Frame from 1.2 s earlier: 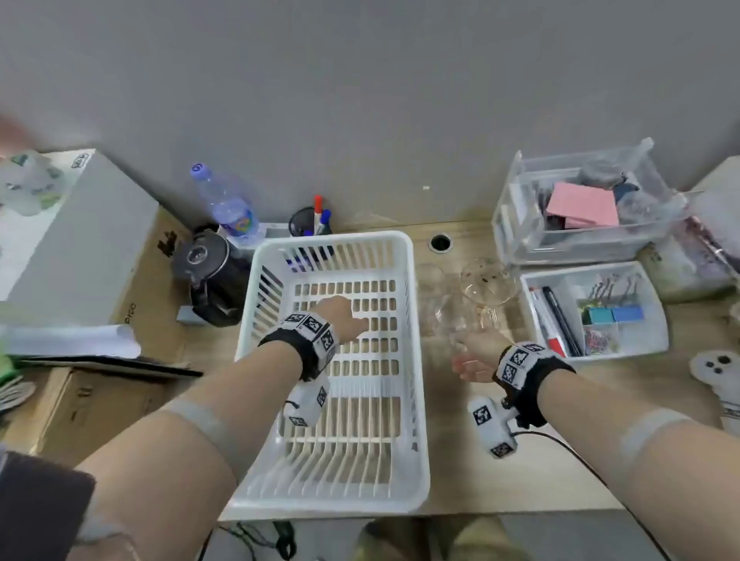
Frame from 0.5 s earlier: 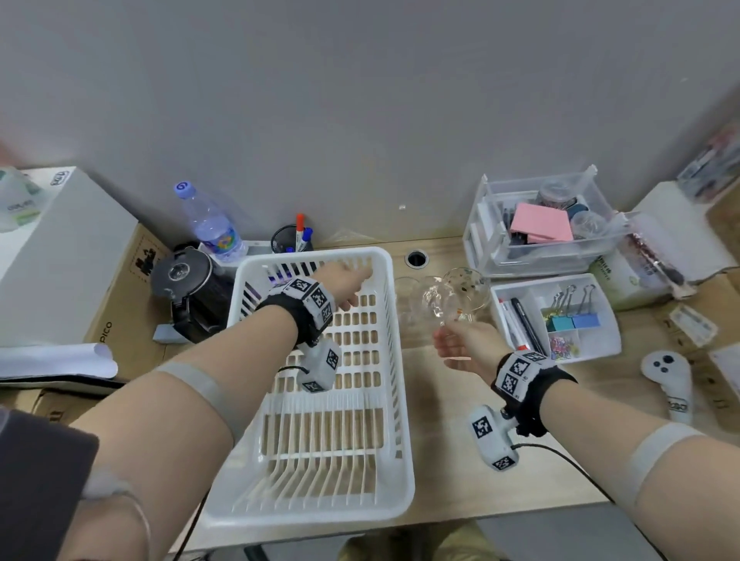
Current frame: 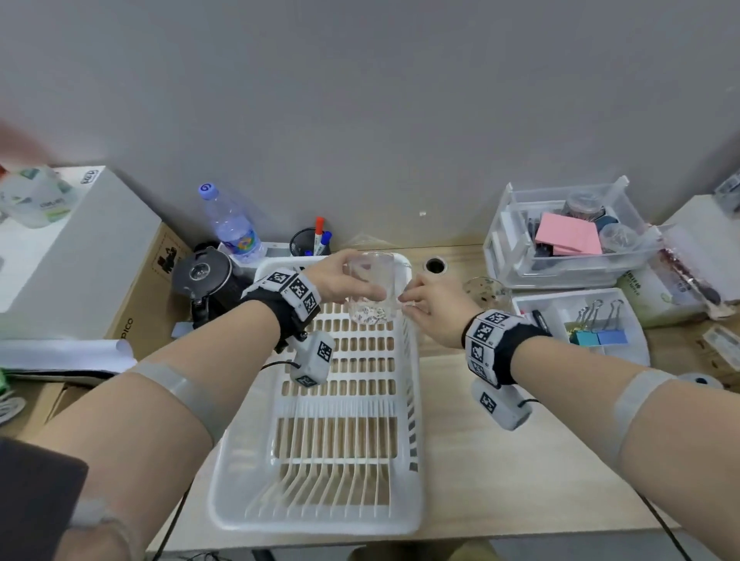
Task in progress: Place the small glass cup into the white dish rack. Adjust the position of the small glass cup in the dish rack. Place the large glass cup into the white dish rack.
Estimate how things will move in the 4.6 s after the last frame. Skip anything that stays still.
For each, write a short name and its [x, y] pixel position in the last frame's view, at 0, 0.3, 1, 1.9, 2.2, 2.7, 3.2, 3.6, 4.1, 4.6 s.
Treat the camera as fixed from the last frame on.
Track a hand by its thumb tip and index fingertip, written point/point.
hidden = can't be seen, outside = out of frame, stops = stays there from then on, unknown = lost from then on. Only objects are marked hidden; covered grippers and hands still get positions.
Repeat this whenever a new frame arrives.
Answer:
small clear glass cup: [370, 287] [309, 300] [312, 301] [305, 305] [307, 298] hidden hidden hidden hidden hidden
small clear glass cup: [427, 308] [427, 308] [427, 308] [432, 311] [432, 310] [419, 254] [344, 287] [333, 287] [337, 298] [339, 298]
left hand: [386, 296]/[368, 267] [319, 326]/[298, 279] [299, 316]/[306, 281] [303, 318]/[297, 280] [307, 316]/[299, 292] [360, 236]/[351, 257] [354, 288]/[335, 262] [334, 304]/[324, 267] [342, 309]/[331, 278] [344, 307]/[319, 274]
right hand: [402, 304]/[397, 297] [407, 283]/[398, 276] [434, 295]/[434, 290] [426, 336]/[422, 335] [426, 337]/[421, 336] [436, 287]/[434, 294] [375, 312]/[359, 306] [385, 303]/[373, 300] [415, 291]/[409, 287] [469, 304]/[475, 301]

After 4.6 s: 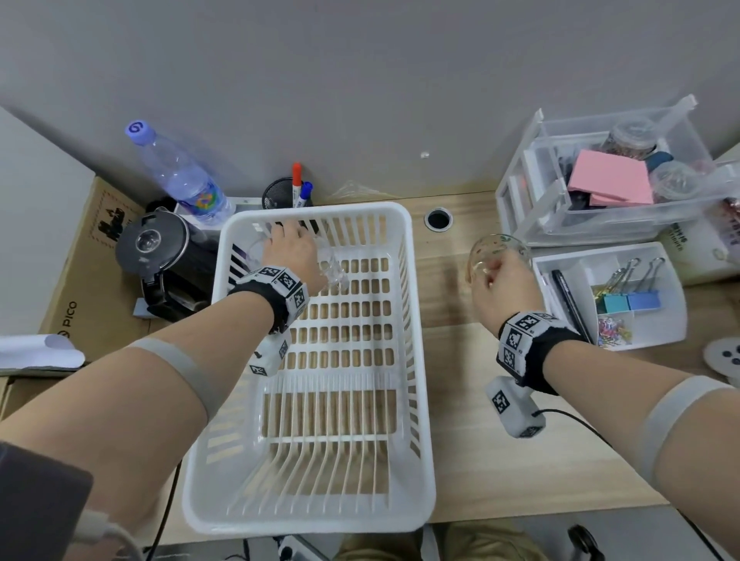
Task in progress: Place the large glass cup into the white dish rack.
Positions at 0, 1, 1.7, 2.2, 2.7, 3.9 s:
large patterned glass mug: [497, 261] [462, 223] [309, 282] [296, 308] [294, 313] [280, 321]
left hand: [332, 277]/[299, 236] [373, 185]/[357, 203] [312, 314]/[299, 256] [300, 341]/[291, 283] [282, 335]/[282, 285] [275, 262]/[277, 241]
right hand: [483, 270]/[488, 266] [483, 255]/[482, 285] [351, 332]/[337, 325] [334, 347]/[324, 351] [324, 352]/[311, 346] [336, 279]/[319, 238]

